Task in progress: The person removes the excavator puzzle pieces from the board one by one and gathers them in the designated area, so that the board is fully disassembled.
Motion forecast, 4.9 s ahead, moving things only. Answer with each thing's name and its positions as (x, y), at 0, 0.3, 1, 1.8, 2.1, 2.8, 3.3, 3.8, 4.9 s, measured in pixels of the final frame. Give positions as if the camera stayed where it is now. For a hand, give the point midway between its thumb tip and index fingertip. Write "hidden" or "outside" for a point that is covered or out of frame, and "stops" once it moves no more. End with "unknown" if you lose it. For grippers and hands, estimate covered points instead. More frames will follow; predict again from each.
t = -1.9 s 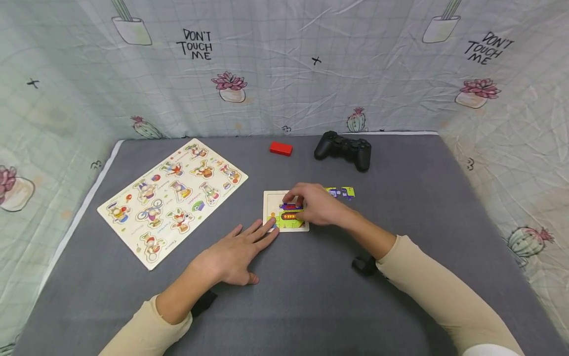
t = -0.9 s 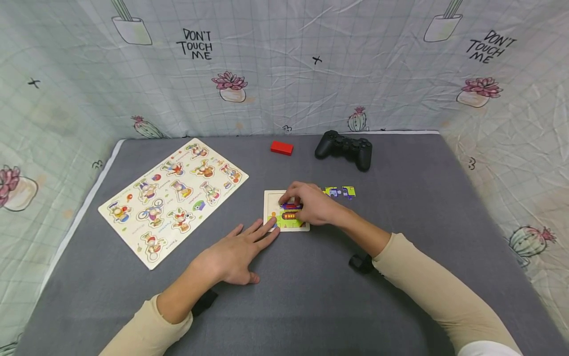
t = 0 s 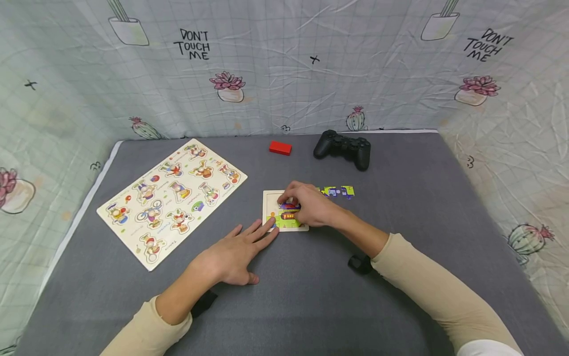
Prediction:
purple and red center puzzle piece: (285, 208) (286, 207) (286, 206) (287, 206) (290, 206) (305, 205) (317, 204) (329, 204) (334, 208)
right hand: (285, 210) (285, 210) (283, 209) (283, 209) (288, 208) (303, 207) (316, 206) (328, 206) (334, 208)

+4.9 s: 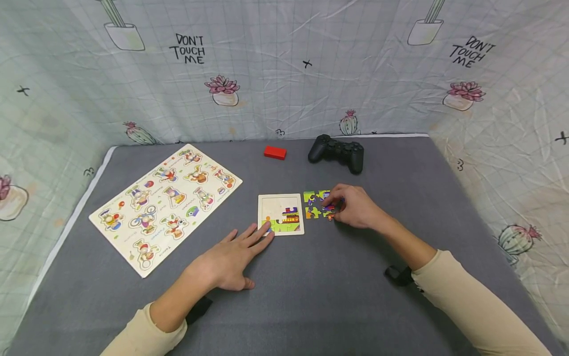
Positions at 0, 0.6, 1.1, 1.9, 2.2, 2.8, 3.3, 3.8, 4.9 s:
right hand: (328, 211) (328, 211) (328, 210) (299, 209) (290, 212) stops

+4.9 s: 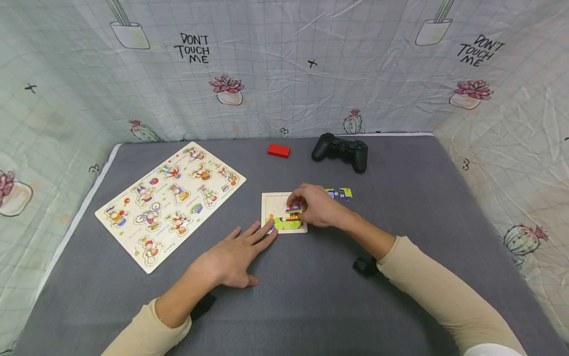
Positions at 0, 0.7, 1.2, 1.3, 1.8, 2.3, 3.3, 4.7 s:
purple and yellow striped edge puzzle piece: (294, 209) (301, 206) (313, 206) (314, 206) (324, 205) (335, 205) (349, 206) (345, 207)
right hand: (292, 211) (299, 209) (310, 208) (313, 208) (324, 208) (334, 207) (349, 208) (336, 210)

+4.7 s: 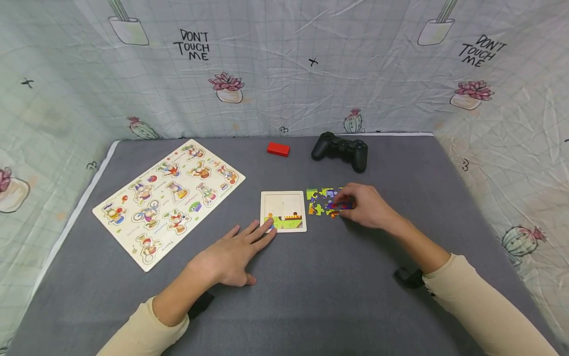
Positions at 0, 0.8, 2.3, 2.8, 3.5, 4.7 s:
right hand: (335, 210) (316, 211) (287, 215) (268, 222) stops

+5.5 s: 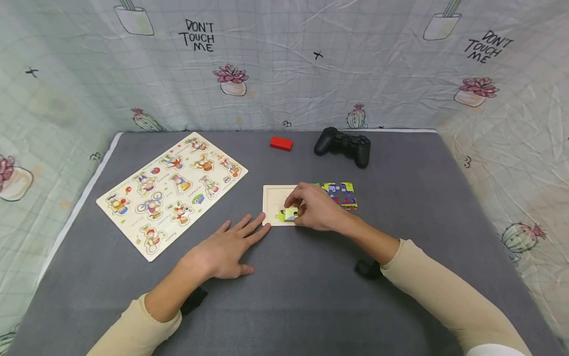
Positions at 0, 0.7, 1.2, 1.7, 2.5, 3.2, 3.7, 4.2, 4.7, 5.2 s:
green corner puzzle piece with orange tab: (292, 213) (311, 218) (317, 222) (316, 222) (316, 222) hidden hidden hidden hidden hidden
right hand: (289, 215) (310, 220) (317, 223) (316, 225) (312, 222) (289, 216) (281, 218) stops

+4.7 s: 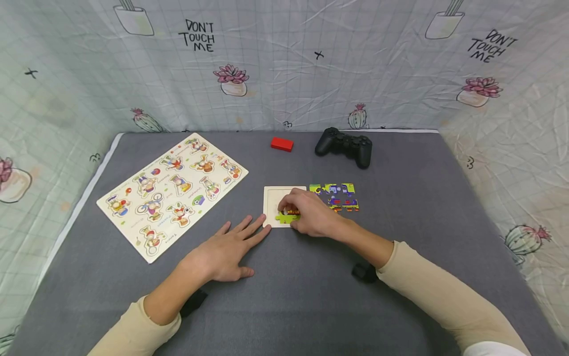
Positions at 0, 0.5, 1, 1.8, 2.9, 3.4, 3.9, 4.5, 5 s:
green edge puzzle piece with excavator track: (286, 217) (286, 216) (288, 216) (312, 218) (337, 223) stops
right hand: (283, 218) (283, 218) (285, 217) (308, 220) (336, 223) (336, 225) (336, 225) (336, 224) (328, 221)

